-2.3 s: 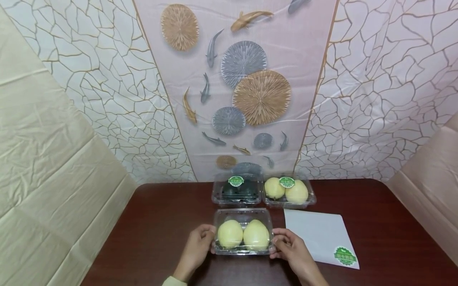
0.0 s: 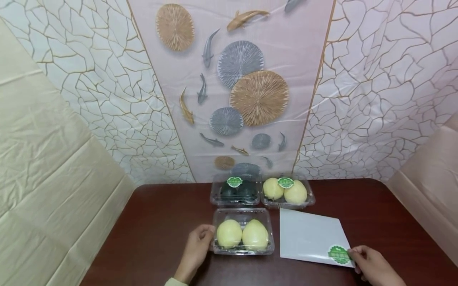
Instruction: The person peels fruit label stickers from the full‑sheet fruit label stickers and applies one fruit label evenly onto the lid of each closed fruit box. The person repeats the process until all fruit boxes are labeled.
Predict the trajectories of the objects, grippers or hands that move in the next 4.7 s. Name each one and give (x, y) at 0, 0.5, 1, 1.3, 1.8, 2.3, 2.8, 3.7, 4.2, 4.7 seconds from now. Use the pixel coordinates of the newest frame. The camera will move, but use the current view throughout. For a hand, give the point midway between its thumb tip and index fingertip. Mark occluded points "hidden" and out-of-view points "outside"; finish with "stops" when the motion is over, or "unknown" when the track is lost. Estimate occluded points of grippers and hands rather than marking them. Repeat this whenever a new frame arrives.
white sticker backing sheet: (313, 238) (308, 233) (305, 230) (306, 228) (318, 227) (324, 228) (322, 227) (317, 226) stops
round green fruit label sticker: (339, 255) (330, 245) (323, 237) (319, 233) (306, 233) (302, 233) (303, 231) (301, 230) stops
left hand: (220, 226) (216, 222) (253, 227) (277, 229) (309, 231) (310, 231) (312, 230) (308, 230) (307, 233) (304, 234)
right hand: (352, 253) (340, 240) (339, 234) (335, 230) (323, 229) (316, 229) (318, 233) (315, 231) (311, 231) (308, 230)

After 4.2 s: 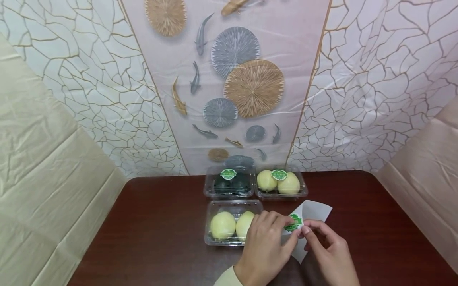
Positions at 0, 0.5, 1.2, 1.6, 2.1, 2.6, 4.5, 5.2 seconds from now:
white sticker backing sheet: (309, 218) (312, 217) (325, 228) (326, 230) (323, 231) (322, 223) (301, 237) (304, 236)
round green fruit label sticker: (293, 222) (292, 222) (294, 228) (294, 230) (292, 232) (293, 228) (266, 215) (258, 214)
left hand: (300, 225) (298, 226) (297, 228) (297, 231) (295, 231) (289, 225) (262, 215) (254, 215)
right hand: (305, 223) (301, 223) (300, 227) (300, 229) (301, 232) (310, 231) (341, 257) (314, 229)

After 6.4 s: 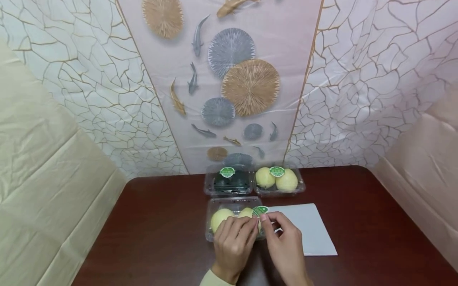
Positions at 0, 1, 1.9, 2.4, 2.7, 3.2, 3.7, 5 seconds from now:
round green fruit label sticker: (260, 211) (256, 218) (245, 219) (237, 211) stops
left hand: (260, 218) (248, 214) (239, 221) (232, 210) (230, 211) (229, 212) (228, 212) (214, 207)
right hand: (265, 216) (270, 222) (259, 219) (250, 212) (249, 211) (248, 211) (249, 210) (264, 207)

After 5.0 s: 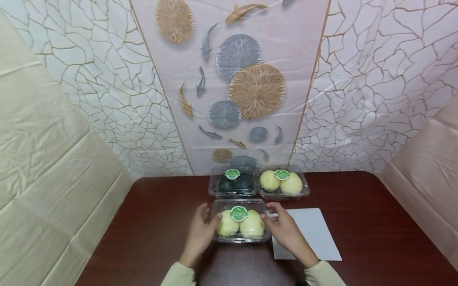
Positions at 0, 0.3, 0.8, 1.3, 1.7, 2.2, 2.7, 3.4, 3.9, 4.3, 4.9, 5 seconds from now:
clear plastic box of two yellow pears: (240, 222) (240, 222) (239, 222) (240, 222) (239, 222) (239, 222) (236, 223) (232, 223) (228, 223) (224, 223) (216, 223) (215, 223)
round green fruit label sticker: (239, 214) (239, 214) (239, 214) (239, 214) (239, 215) (238, 214) (236, 215) (231, 215) (227, 215) (222, 216) (215, 215) (213, 215)
right hand: (268, 209) (268, 210) (268, 212) (268, 212) (268, 213) (267, 213) (265, 213) (260, 213) (256, 215) (252, 216) (242, 217) (241, 218)

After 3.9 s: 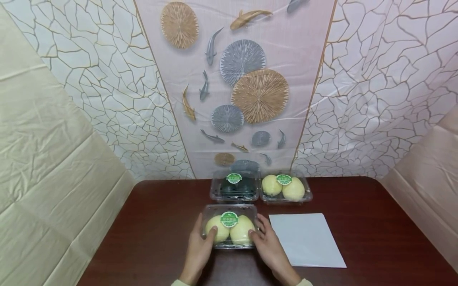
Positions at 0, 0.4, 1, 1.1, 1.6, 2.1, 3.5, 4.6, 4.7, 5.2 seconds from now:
clear plastic box of two yellow pears: (230, 227) (225, 228) (218, 228) (216, 227) (210, 227) (203, 227) (187, 223) (181, 216) (181, 215) (181, 210)
round green fruit label sticker: (229, 219) (224, 220) (216, 220) (215, 219) (208, 219) (201, 219) (184, 215) (179, 208) (179, 208) (180, 203)
left hand: (213, 219) (209, 218) (201, 218) (199, 217) (192, 216) (184, 218) (163, 221) (161, 222) (161, 221) (162, 217)
right hand: (258, 219) (254, 220) (244, 222) (243, 223) (236, 229) (228, 231) (213, 226) (206, 219) (206, 218) (203, 223)

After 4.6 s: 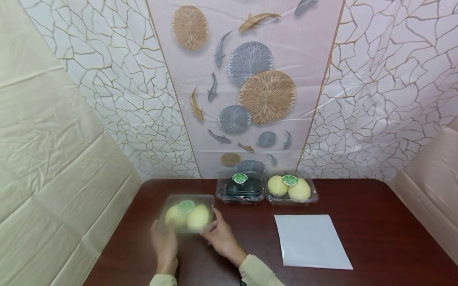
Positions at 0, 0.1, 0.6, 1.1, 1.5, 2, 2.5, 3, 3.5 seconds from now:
clear plastic box of two yellow pears: (188, 214) (188, 214) (188, 209) (189, 205) (190, 202) (191, 196) (192, 193) (192, 190) (193, 189)
round green fruit label sticker: (186, 207) (186, 206) (187, 202) (188, 197) (189, 194) (190, 189) (190, 186) (192, 183) (192, 181)
left hand: (168, 220) (168, 219) (169, 214) (171, 209) (171, 205) (171, 202) (173, 198) (175, 195) (176, 194)
right hand: (212, 218) (212, 217) (210, 221) (208, 221) (208, 216) (209, 209) (209, 206) (208, 203) (209, 201)

